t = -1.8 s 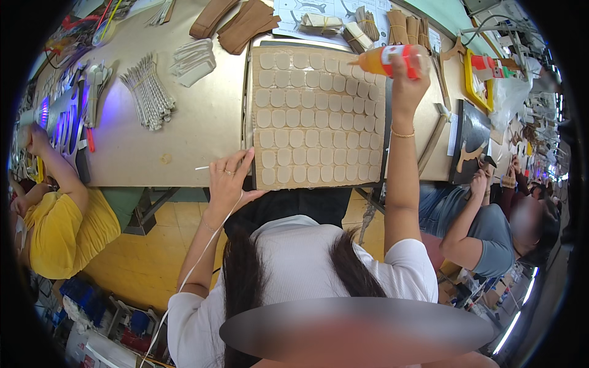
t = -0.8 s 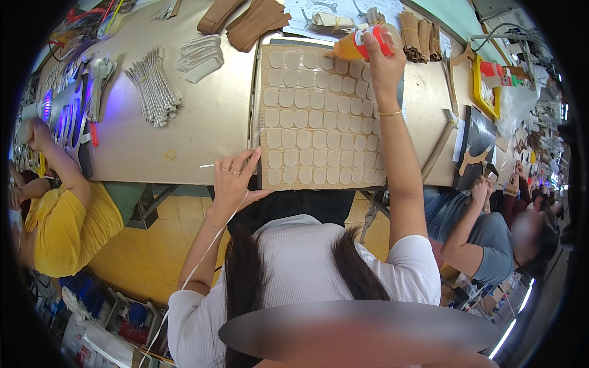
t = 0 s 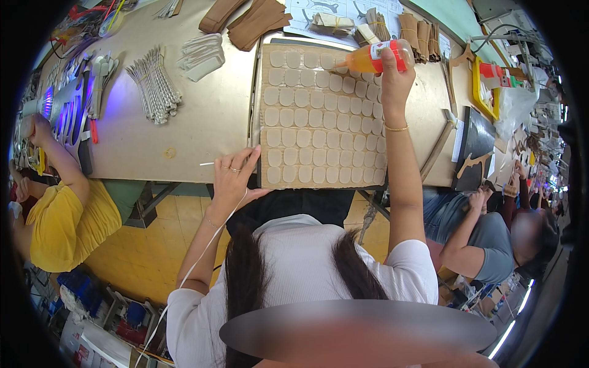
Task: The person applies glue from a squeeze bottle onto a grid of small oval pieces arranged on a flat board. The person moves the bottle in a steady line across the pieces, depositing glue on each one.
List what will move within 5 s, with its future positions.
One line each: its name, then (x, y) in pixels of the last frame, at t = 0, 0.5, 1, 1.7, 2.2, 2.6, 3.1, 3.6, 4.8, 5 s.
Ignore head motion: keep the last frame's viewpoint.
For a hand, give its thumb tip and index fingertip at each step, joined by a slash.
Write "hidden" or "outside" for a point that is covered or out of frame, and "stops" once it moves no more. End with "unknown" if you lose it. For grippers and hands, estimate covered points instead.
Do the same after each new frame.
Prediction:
orange glue squeeze bottle with red label: (375, 58) (363, 55) (401, 54) (352, 57) (373, 51) (361, 43) (348, 39) (391, 39) (341, 46) (356, 38)
right hand: (384, 48)/(384, 45) (365, 47)/(372, 41) (425, 48)/(408, 44) (350, 51)/(361, 42) (382, 42)/(381, 38) (367, 34)/(370, 31) (347, 31)/(355, 26) (425, 35)/(397, 30) (341, 37)/(348, 30) (368, 28)/(365, 24)

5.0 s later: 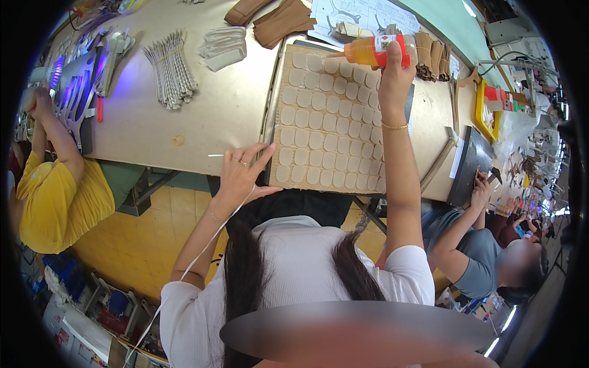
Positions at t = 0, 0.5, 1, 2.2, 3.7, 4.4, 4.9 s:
orange glue squeeze bottle with red label: (377, 51) (362, 48) (363, 47) (344, 49) (358, 41) (343, 60) (351, 59)
right hand: (391, 43)/(386, 38) (365, 39)/(369, 36) (365, 36)/(370, 34) (343, 39)/(350, 35) (364, 30)/(367, 28) (340, 54)/(349, 48) (350, 51)/(358, 44)

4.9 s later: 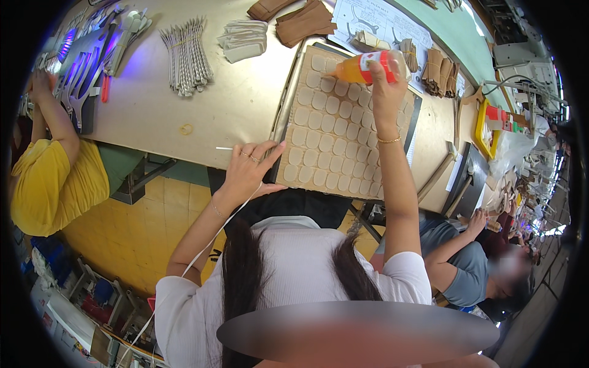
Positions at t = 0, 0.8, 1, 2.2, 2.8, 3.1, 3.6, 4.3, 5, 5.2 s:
orange glue squeeze bottle with red label: (368, 68) (356, 75) (373, 78) (383, 79) (369, 72) (398, 82) (386, 81) (388, 84) (377, 87) (388, 93)
right hand: (369, 60)/(376, 54) (357, 69)/(363, 63) (384, 70)/(385, 65) (394, 74)/(393, 69) (371, 66)/(375, 62) (412, 75)/(406, 69) (396, 72)/(395, 69) (401, 76)/(398, 72) (385, 80)/(388, 74) (398, 83)/(399, 79)

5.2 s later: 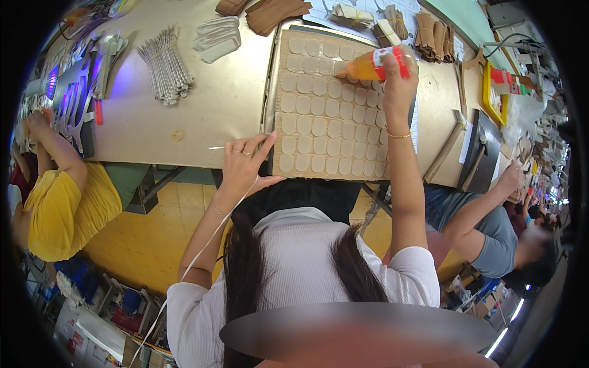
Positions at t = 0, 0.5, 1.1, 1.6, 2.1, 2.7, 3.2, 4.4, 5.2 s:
orange glue squeeze bottle with red label: (378, 64) (388, 69) (405, 71) (387, 59) (423, 70) (398, 67) (413, 73) (417, 80) (421, 81)
right hand: (386, 52)/(389, 48) (398, 58)/(397, 54) (423, 63)/(412, 61) (395, 50)/(397, 46) (452, 70)/(431, 61) (407, 58)/(406, 57) (431, 68)/(421, 64) (433, 75)/(427, 71) (431, 75)/(430, 70)

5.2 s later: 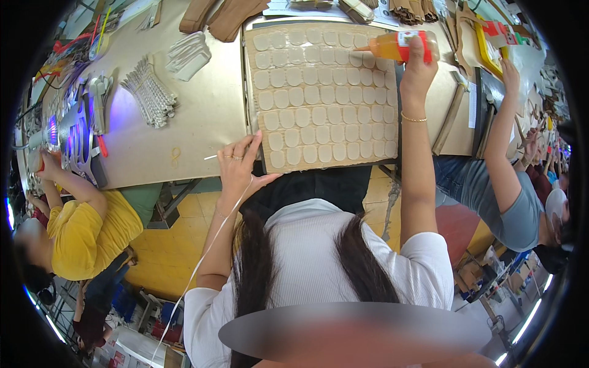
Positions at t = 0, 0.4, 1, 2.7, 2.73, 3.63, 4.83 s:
orange glue squeeze bottle with red label: (402, 46) (393, 55) (414, 58) (405, 63) (409, 63) (422, 60) (436, 70)
right hand: (410, 36)/(410, 33) (407, 44)/(401, 42) (428, 51)/(420, 48) (417, 54)/(415, 51) (422, 55)/(418, 52) (436, 53)/(430, 52) (459, 68)/(442, 66)

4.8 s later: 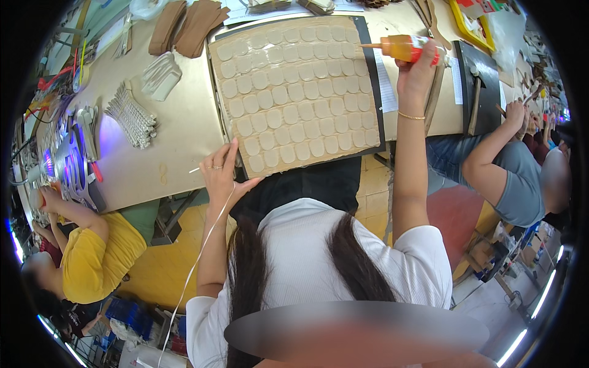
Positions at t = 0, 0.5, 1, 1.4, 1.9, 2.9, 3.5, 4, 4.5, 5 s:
orange glue squeeze bottle with red label: (409, 49) (395, 43) (411, 51) (396, 52) (424, 63) (416, 68) (404, 70) (436, 73) (374, 55) (330, 48)
right hand: (432, 43)/(415, 43) (407, 32)/(404, 32) (430, 43)/(418, 45) (409, 41)/(405, 43) (443, 57)/(428, 53) (432, 59)/(424, 59) (418, 61)/(416, 61) (469, 79)/(430, 58) (388, 44)/(380, 41) (333, 39)/(338, 34)

